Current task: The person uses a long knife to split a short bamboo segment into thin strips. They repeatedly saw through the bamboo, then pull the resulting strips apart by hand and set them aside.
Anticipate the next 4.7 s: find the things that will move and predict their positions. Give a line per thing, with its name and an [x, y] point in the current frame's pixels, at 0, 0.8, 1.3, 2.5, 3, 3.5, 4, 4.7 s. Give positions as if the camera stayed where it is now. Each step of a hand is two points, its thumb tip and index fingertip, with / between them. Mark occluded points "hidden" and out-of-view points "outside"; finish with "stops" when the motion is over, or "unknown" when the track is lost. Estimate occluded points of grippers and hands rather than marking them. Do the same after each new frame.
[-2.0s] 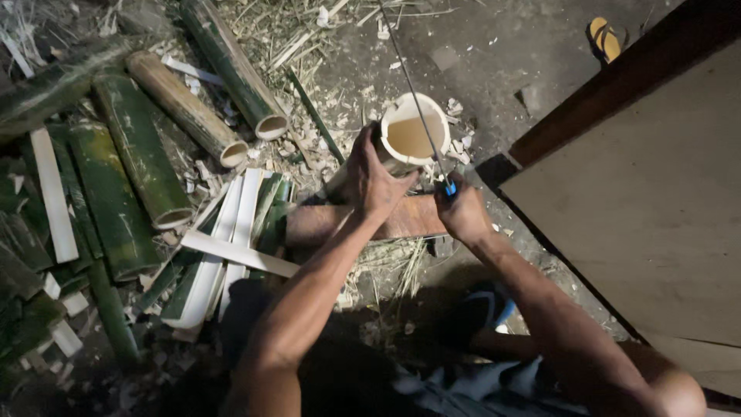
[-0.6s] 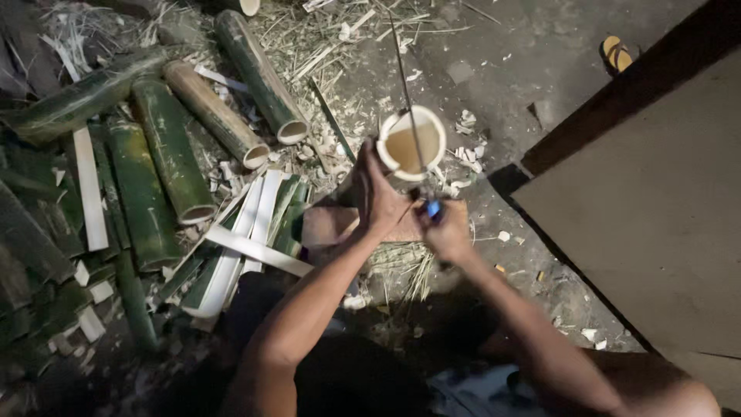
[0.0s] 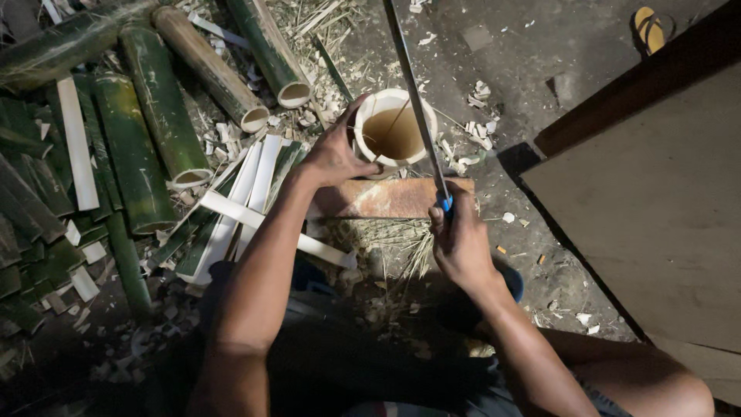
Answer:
long knife with blue handle: [417, 107] [559, 107] [415, 93] [403, 108] [462, 162] [414, 99] [425, 105] [473, 124]
short green bamboo segment: [391, 139] [399, 136] [408, 136] [394, 140] [396, 134] [410, 137] [393, 142] [397, 136]
left hand: [379, 174]/[365, 93] [394, 168]/[375, 92] [402, 167]/[386, 86] [392, 183]/[370, 98] [404, 170]/[378, 96] [415, 175]/[380, 104] [388, 175]/[373, 96] [406, 167]/[372, 90]
right hand: [434, 209]/[447, 188] [486, 206]/[493, 197] [430, 193]/[435, 190] [427, 208]/[439, 186] [449, 202]/[453, 200] [433, 192]/[439, 183] [437, 211]/[447, 192] [438, 211]/[444, 207]

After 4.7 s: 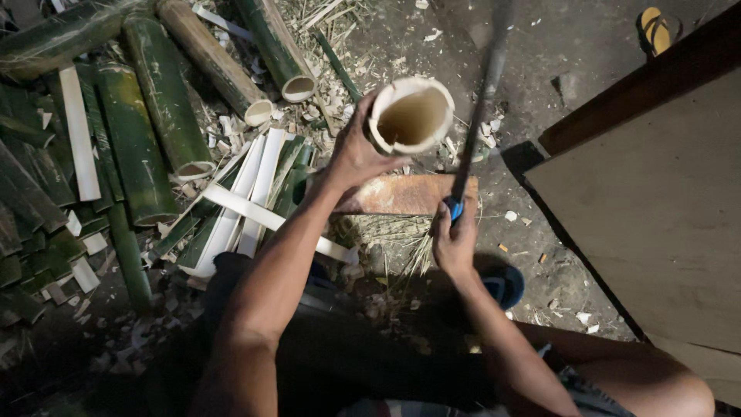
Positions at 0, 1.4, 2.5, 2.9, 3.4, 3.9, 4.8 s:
long knife with blue handle: [477, 122] [485, 109] [442, 193] [432, 202] [424, 240] stops
short green bamboo segment: [402, 132] [393, 129] [397, 111] [416, 93] [397, 161] [390, 140] [424, 141]
bunch of split bamboo strips: hidden hidden hidden hidden hidden [439, 210] [460, 213]
left hand: [410, 163]/[377, 85] [396, 163]/[368, 88] [415, 142]/[365, 81] [436, 131]/[366, 60] [468, 155]/[469, 112] [425, 69]/[426, 82] [466, 130]/[443, 120]
right hand: [441, 209]/[447, 205] [468, 213]/[475, 196] [414, 220]/[424, 222] [433, 213]/[465, 184] [406, 178]/[442, 148] [447, 213]/[472, 206] [480, 203]/[511, 190]

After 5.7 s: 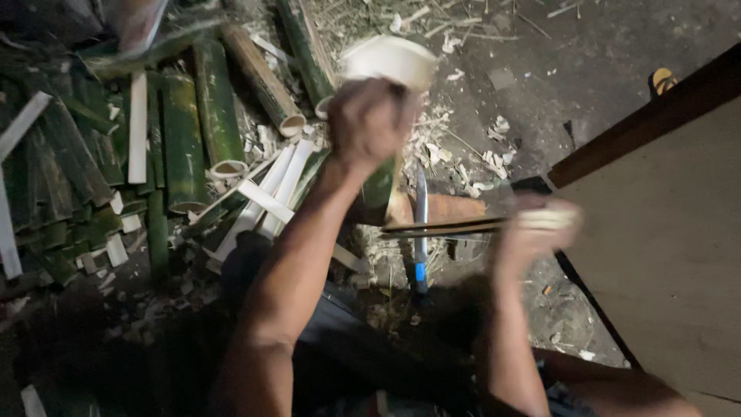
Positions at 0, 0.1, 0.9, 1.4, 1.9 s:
short green bamboo segment: [382, 127] [337, 125] [412, 143] [407, 184] [339, 125]
bunch of split bamboo strips: [477, 226] [503, 234] [458, 235] [458, 234] [478, 256]
left hand: [413, 97]/[403, 104] [381, 66]/[368, 71] [439, 110]/[426, 111] [479, 182]/[467, 184] [304, 72]/[305, 90]
right hand: [531, 198]/[549, 196] [576, 188]/[598, 195] [470, 241]/[511, 226] [481, 213]/[513, 189] [523, 258]/[554, 244]

